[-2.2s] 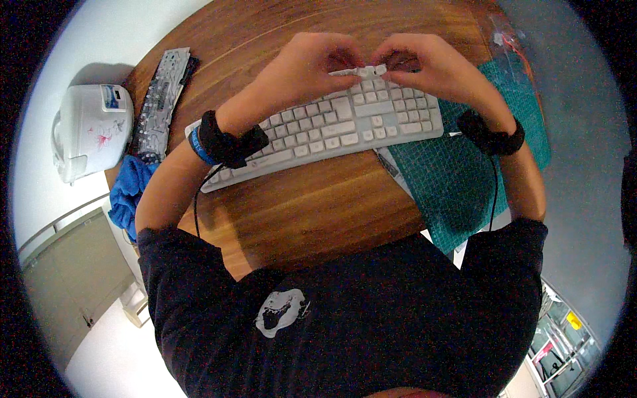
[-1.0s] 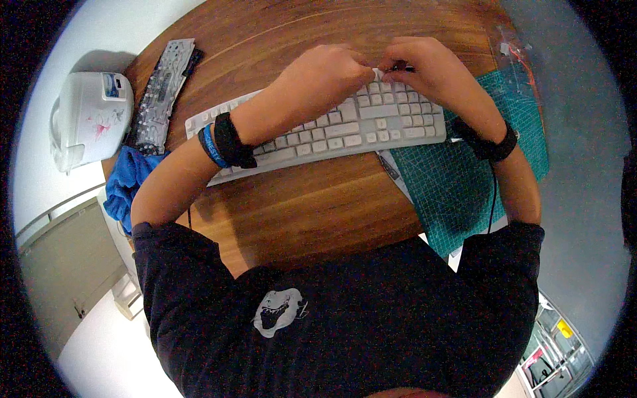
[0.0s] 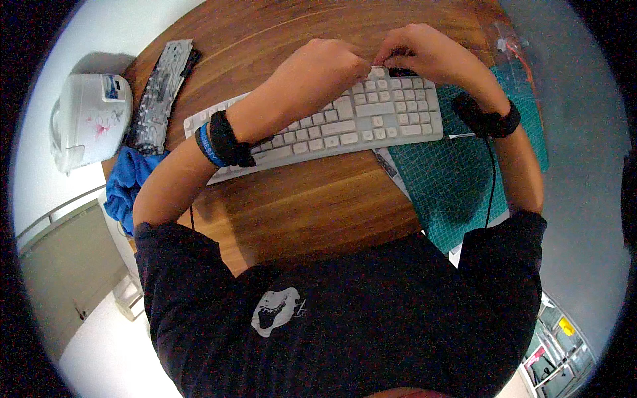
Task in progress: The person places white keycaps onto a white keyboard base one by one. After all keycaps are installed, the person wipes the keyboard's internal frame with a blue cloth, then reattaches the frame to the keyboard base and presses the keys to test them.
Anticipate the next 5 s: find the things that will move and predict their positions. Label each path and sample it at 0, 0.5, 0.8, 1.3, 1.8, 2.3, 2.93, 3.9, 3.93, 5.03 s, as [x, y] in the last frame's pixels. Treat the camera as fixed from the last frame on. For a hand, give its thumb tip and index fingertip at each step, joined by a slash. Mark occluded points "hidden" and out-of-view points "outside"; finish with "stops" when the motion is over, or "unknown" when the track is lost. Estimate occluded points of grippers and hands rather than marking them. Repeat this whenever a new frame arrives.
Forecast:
white keyboard top with keys: [322, 123] [322, 123] [322, 123] [322, 123] [299, 111] [294, 107] [250, 148] stops
blue cloth: [125, 183] [125, 183] [125, 183] [125, 183] [125, 183] [125, 183] [140, 206] [191, 135] [188, 133] [153, 134]
translucent keyboard circuit membrane: [161, 94] [161, 94] [161, 94] [161, 94] [161, 94] [176, 103] [132, 144] [162, 124] [162, 124] [163, 147]
left hand: [355, 79]/[355, 74] [363, 75]/[364, 71] [349, 75]/[359, 74] [312, 109]/[347, 86] [188, 150]/[176, 113] [190, 157]/[181, 122] [156, 196]/[139, 184] [168, 150]/[143, 131] [162, 145]/[135, 128] [158, 145]/[153, 132]
right hand: [388, 66]/[383, 61] [375, 71]/[373, 61] [377, 70]/[376, 60] [377, 97]/[355, 61] [391, 132]/[334, 73] [364, 127]/[300, 76] [174, 183]/[122, 147] [213, 117]/[189, 110] [207, 114]/[185, 104] [172, 113]/[144, 122]

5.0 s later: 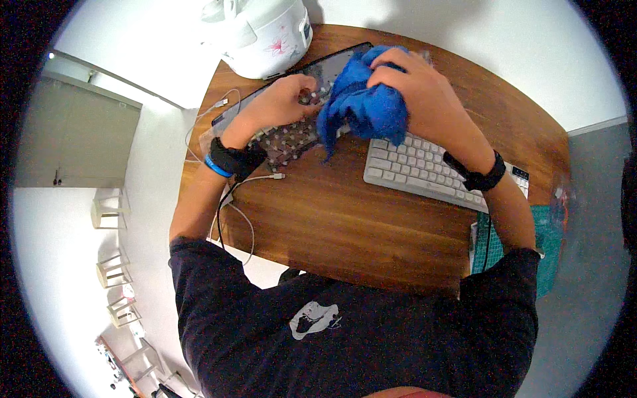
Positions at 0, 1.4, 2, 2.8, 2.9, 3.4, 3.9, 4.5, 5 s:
blue cloth: [366, 99] [552, 127] [458, 167] [419, 160] [429, 162] [463, 138] [427, 159] [509, 151] [491, 153]
translucent keyboard circuit membrane: [314, 111] [420, 130] [389, 131] [373, 136] [373, 142] [373, 113] [365, 112] [382, 149] [382, 149]
black and gray keyboard base: [309, 76] [309, 76] [309, 76] [309, 76] [309, 76] [309, 76] [309, 76] [309, 76] [307, 97]
left hand: [312, 106]/[316, 92] [384, 138]/[435, 129] [346, 146]/[380, 116] [351, 155]/[373, 131] [334, 142]/[354, 118] [335, 129]/[351, 106] [316, 122]/[329, 94] [282, 135]/[283, 96] [276, 130]/[286, 100]
right hand: [390, 102]/[374, 85] [574, 134]/[586, 123] [480, 164]/[478, 147] [440, 159]/[428, 136] [451, 162]/[440, 141] [484, 150]/[482, 115] [448, 155]/[443, 138] [521, 143]/[523, 123] [506, 147]/[500, 125]

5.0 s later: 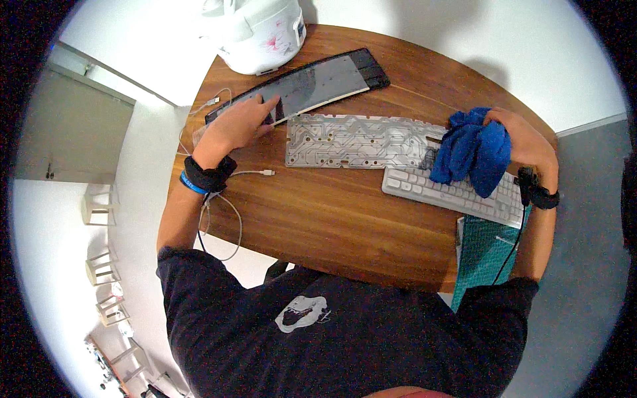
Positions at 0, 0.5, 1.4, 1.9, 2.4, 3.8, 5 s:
blue cloth: [475, 149] [469, 149] [278, 122] [413, 99] [297, 117] [330, 127] [492, 101]
black and gray keyboard base: [297, 92] [321, 90] [355, 86] [336, 99] [352, 96] [334, 148] [340, 94]
left hand: [267, 126]/[277, 96] [284, 124]/[307, 100] [255, 121]/[259, 102] [270, 133]/[268, 97] [258, 122]/[262, 99] [251, 159]/[257, 149] [235, 103]/[252, 71]
right hand: [490, 144]/[485, 123] [484, 143]/[486, 126] [289, 114]/[283, 101] [432, 88]/[424, 71] [315, 107]/[308, 93] [356, 118]/[338, 101] [438, 139]/[450, 116]

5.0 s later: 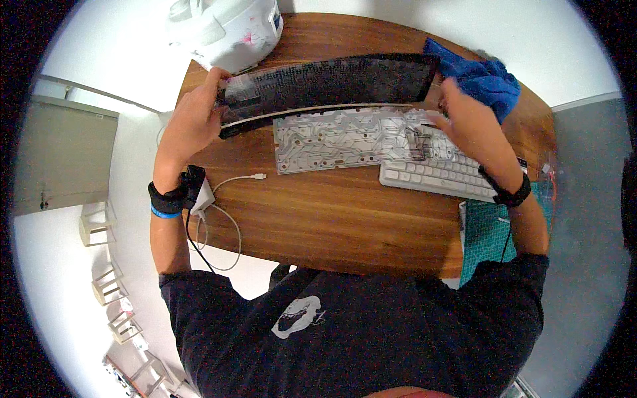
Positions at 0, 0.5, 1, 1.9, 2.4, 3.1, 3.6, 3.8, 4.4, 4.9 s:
translucent keyboard circuit membrane: [363, 138] [361, 141] [411, 106] [339, 107] [329, 108] [327, 103] [322, 105] [326, 104] [324, 105] [349, 95]
black and gray keyboard base: [326, 86] [327, 85] [330, 104] [311, 114] stops
left hand: [217, 107]/[230, 71] [237, 109]/[257, 65] [257, 127]/[270, 89] [245, 99]/[255, 76] [234, 104]/[234, 94] [229, 132]/[229, 127] [238, 133]/[228, 110] [240, 133]/[233, 106] [244, 153]/[239, 109] [293, 158]/[294, 110]
right hand: [433, 123]/[444, 98] [427, 147]/[405, 126] [440, 82]/[445, 75] [425, 102]/[404, 71] [428, 87]/[417, 75] [429, 79]/[428, 70] [423, 89]/[418, 64] [425, 84]/[424, 62] [421, 84]/[407, 54] [439, 72]/[437, 70]

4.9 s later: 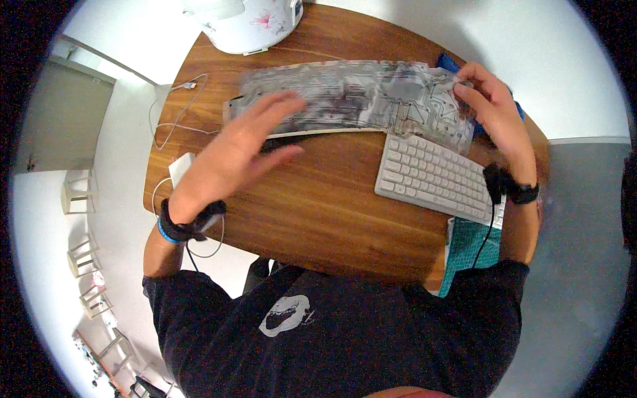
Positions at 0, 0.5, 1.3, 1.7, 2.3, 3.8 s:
translucent keyboard circuit membrane: [358, 96] [401, 127] [336, 130] [338, 125] [337, 128] [331, 107]
left hand: [293, 151]/[305, 101] [359, 146]/[378, 126] [258, 120]/[275, 98] [251, 101]/[257, 88] [249, 103]/[253, 96] [236, 108]/[236, 85]
right hand: [454, 89]/[452, 87] [369, 222]/[348, 174] [422, 121]/[402, 78] [437, 115]/[436, 88] [436, 136]/[439, 120] [423, 103]/[416, 82]

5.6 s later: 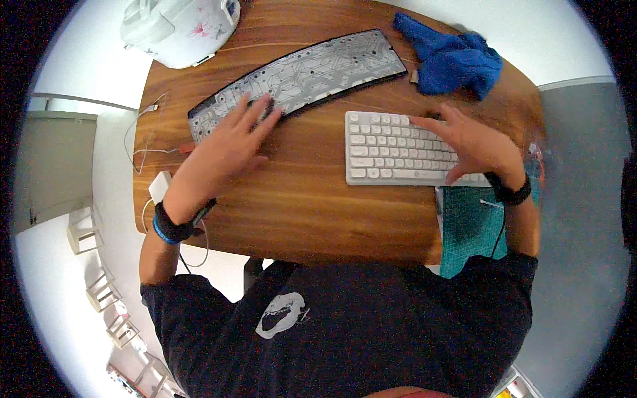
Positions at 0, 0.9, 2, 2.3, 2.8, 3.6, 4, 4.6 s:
white keyboard top with keys: [426, 150] [427, 153] [312, 104] [299, 125] [302, 110] [293, 84] stops
translucent keyboard circuit membrane: [299, 80] [298, 67] [298, 67] [298, 67] [298, 67] hidden hidden hidden
left hand: [259, 153]/[279, 109] [333, 149]/[328, 129] [204, 114]/[202, 101] [203, 135]/[192, 125] [202, 126]/[189, 113] [203, 112]/[193, 96] [220, 129]/[204, 89] [226, 145]/[224, 74]
right hand: [451, 167]/[416, 114] [427, 163]/[396, 121] [426, 82]/[419, 64] [422, 87]/[413, 75] [424, 68]/[420, 52] [387, 44]/[388, 28] [387, 50]/[383, 24] [381, 92]/[359, 36]

